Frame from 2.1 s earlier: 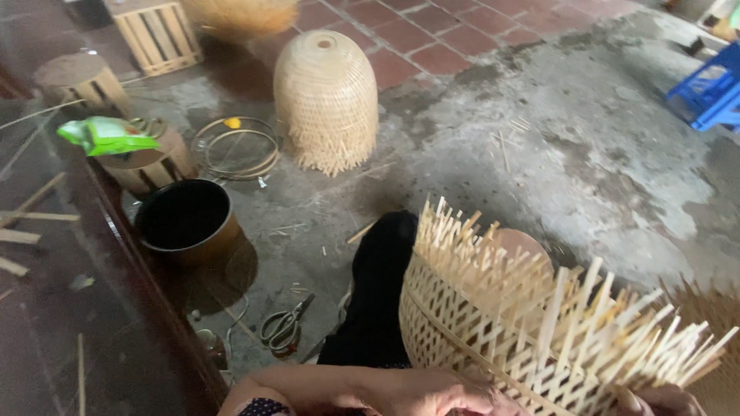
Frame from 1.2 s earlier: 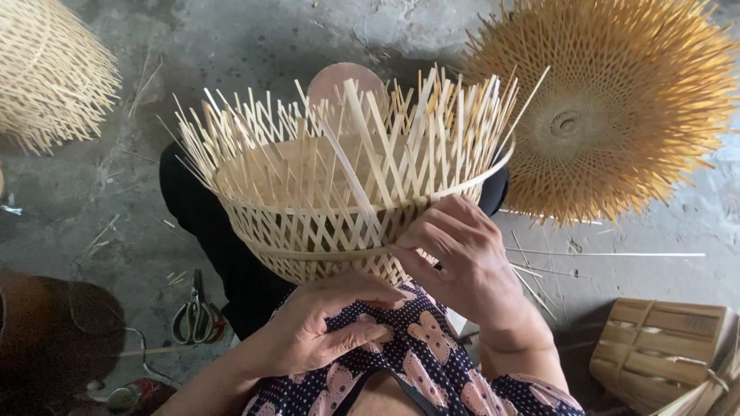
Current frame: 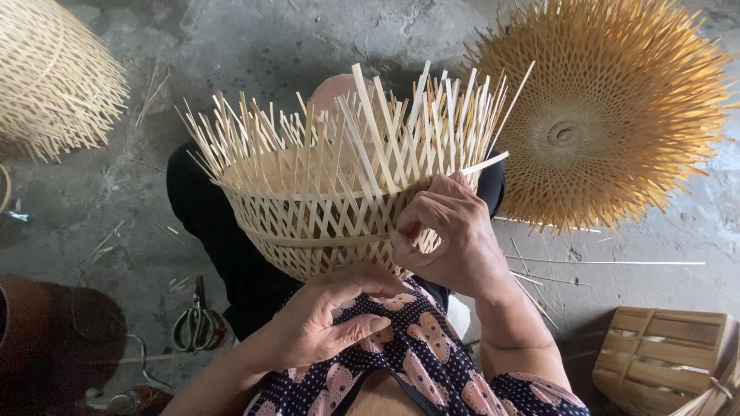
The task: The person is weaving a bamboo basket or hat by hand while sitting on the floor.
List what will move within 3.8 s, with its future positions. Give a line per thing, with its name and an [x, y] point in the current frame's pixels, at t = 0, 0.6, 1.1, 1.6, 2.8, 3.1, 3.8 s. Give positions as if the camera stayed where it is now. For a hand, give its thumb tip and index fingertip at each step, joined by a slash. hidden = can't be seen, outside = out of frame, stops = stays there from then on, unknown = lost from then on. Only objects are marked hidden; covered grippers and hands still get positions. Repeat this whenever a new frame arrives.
partly woven bamboo basket: [345, 187] [353, 204] [353, 207] [362, 187] [356, 203] stops
long bamboo weaving strip: [472, 170] [492, 179] [489, 189] [549, 184] [499, 188] [503, 183] [541, 163]
left hand: [389, 328]/[404, 291] [327, 238]/[320, 235] [339, 214]/[324, 207] [263, 189]/[271, 153] [349, 203]/[348, 208] [373, 212]/[364, 195] [373, 208]/[369, 208]
right hand: [405, 229]/[410, 234] [431, 185]/[441, 173] [358, 201]/[373, 172] [350, 226]/[343, 199] [367, 196]/[370, 179] [387, 203]/[388, 196] [419, 199]/[425, 162]

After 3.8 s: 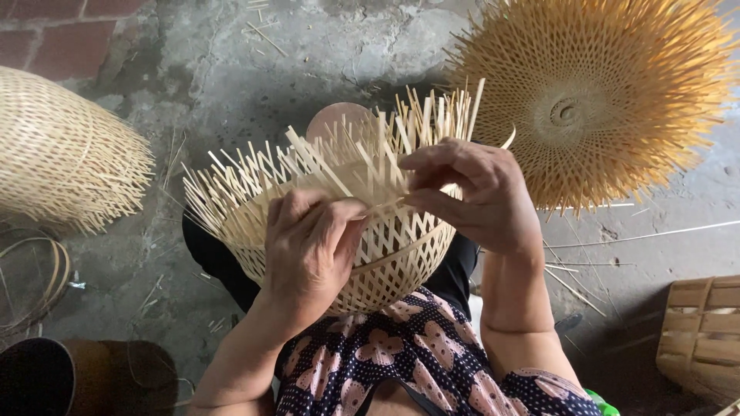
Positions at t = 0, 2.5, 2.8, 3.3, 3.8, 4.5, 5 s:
partly woven bamboo basket: [345, 214] [382, 213] [340, 222] [322, 216] [321, 224] [318, 226] [323, 220]
long bamboo weaving strip: [503, 147] hidden [516, 188] [547, 156] [544, 239] [540, 312] [456, 217]
left hand: [368, 216]/[362, 216] [216, 241]/[195, 210] [194, 247]/[158, 235] [358, 248]/[341, 226] [357, 246]/[341, 236] [357, 245]/[338, 245] [349, 242]/[350, 221]

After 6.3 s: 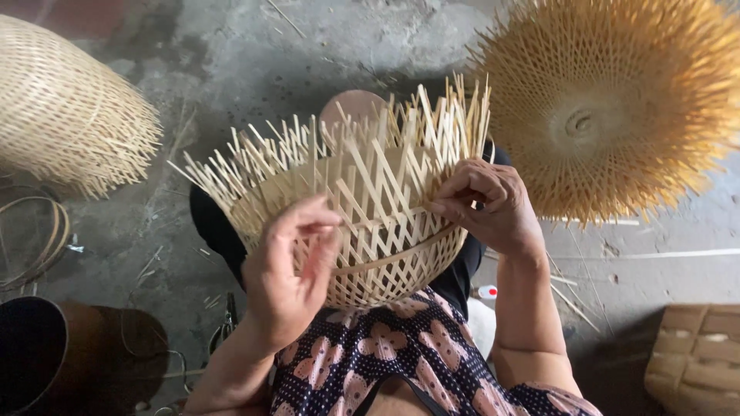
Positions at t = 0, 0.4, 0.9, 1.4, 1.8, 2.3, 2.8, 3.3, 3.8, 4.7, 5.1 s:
partly woven bamboo basket: [349, 202] [350, 210] [345, 206] [346, 206] [346, 205] [350, 206] [348, 205] [366, 197] [337, 186] [354, 179] [348, 183]
long bamboo weaving strip: [445, 206] [436, 208] [433, 204] [483, 165] [494, 163] [503, 166] [509, 162] [494, 156] stops
left hand: [356, 239]/[326, 202] [351, 199]/[337, 182] [356, 205]/[351, 213] [381, 218]/[368, 217] [384, 209]/[367, 194] [397, 222]/[381, 221] [407, 203]/[376, 163] [341, 212]/[291, 184] [196, 188]/[237, 166] [262, 201]/[249, 171] [227, 197]/[230, 175]
right hand: [428, 206]/[445, 200] [426, 206]/[444, 201] [427, 203]/[445, 198] [424, 206]/[441, 200] [421, 208]/[437, 204] [419, 209]/[436, 203] [420, 206]/[437, 200] [480, 201]/[494, 199] [475, 164]/[465, 136] [506, 159]/[480, 134] [482, 173]/[474, 138]

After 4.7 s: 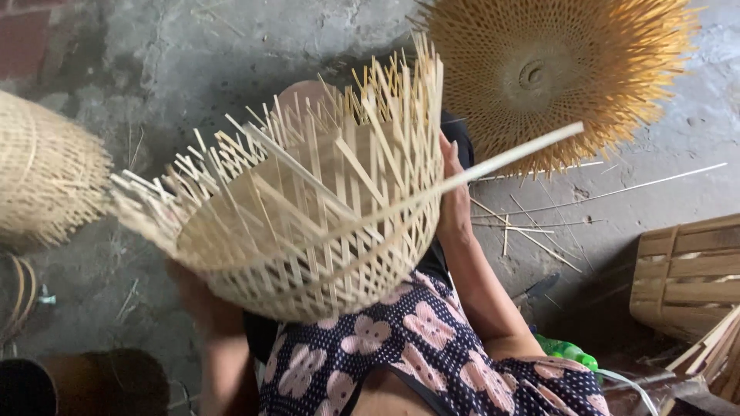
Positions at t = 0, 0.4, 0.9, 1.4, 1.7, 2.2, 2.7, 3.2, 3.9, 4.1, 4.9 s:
partly woven bamboo basket: [306, 202] [303, 207] [297, 216] [298, 218] [293, 216] [293, 223] [293, 221] [288, 223] [293, 220] [289, 218] [286, 220]
long bamboo weaving strip: [474, 173] [474, 173] [474, 173] [474, 173] [474, 173] [474, 173] [376, 140] [409, 193] [418, 182] [413, 185] [401, 190]
left hand: [213, 246]/[194, 216] [178, 246]/[179, 221] [165, 250]/[162, 232] [168, 253]/[148, 239] [194, 267]/[183, 263] [327, 281]/[306, 271] [331, 271]/[309, 271] [325, 273]/[308, 274] [356, 380]/[312, 273] [353, 380]/[309, 266] [339, 382]/[311, 258]
right hand: [455, 152]/[427, 130] [433, 173]/[421, 136] [348, 267]/[360, 260] [357, 251]/[366, 257] [370, 236]/[373, 248] [374, 221]/[378, 217] [326, 262]/[316, 225] [318, 255]/[320, 230] [311, 253]/[323, 231] [313, 244]/[324, 228] [309, 245]/[322, 227]

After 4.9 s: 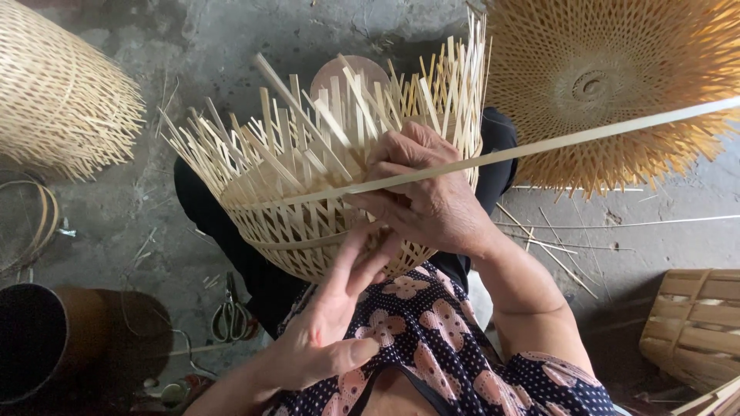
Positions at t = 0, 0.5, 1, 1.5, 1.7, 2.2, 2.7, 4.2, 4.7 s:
partly woven bamboo basket: [335, 173] [332, 171] [337, 172] [337, 189] [334, 196] stops
long bamboo weaving strip: [509, 154] [509, 152] [503, 151] [505, 154] [502, 192] [528, 249] [503, 218] [430, 174] [525, 160]
left hand: [370, 348]/[351, 218] [349, 355]/[342, 225] [360, 355]/[338, 223] [327, 243]/[305, 231] [327, 224]/[303, 203] [332, 224]/[314, 222] [332, 227]/[296, 204] [317, 210]/[301, 202] [315, 218]/[293, 207]
right hand: [353, 204]/[370, 188] [351, 200]/[369, 188] [353, 204]/[365, 187] [362, 204]/[384, 190] [364, 220]/[358, 180] [342, 218]/[343, 167] [325, 214]/[336, 190] [394, 191]/[419, 169] [396, 199]/[421, 186]

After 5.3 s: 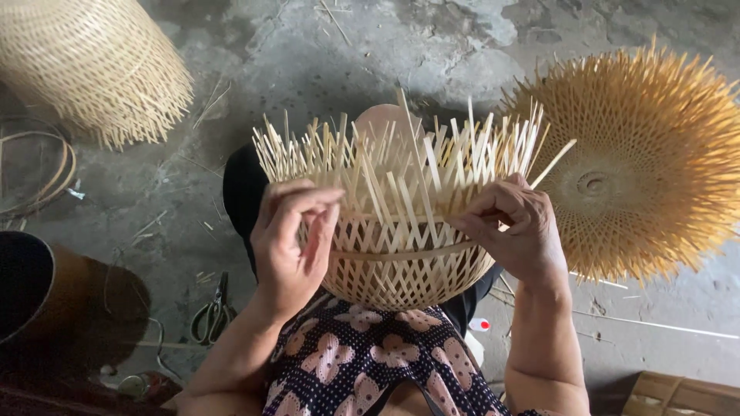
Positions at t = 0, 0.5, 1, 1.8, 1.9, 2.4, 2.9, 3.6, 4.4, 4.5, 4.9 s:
long bamboo weaving strip: [538, 179] [538, 182] [536, 182] [534, 186] [535, 185] [534, 185] [536, 189] [533, 192] [536, 192] [540, 191] [545, 198]
left hand: [339, 208]/[335, 187] [379, 218]/[364, 224] [361, 207]/[350, 197] [376, 203]/[366, 192] [377, 200]/[365, 174] [386, 203]/[376, 194] [402, 211]/[395, 209] [413, 218]/[399, 196] [427, 218]/[417, 192] [429, 225]/[422, 209] [421, 220]/[400, 194]
right hand: [453, 218]/[474, 218] [448, 216]/[473, 221] [452, 220]/[477, 223] [450, 217]/[474, 221] [451, 217]/[476, 221] [448, 218]/[474, 222] [447, 220]/[473, 225] [442, 221]/[473, 226] [438, 224]/[474, 227] [439, 223]/[475, 227] [454, 218]/[475, 214]

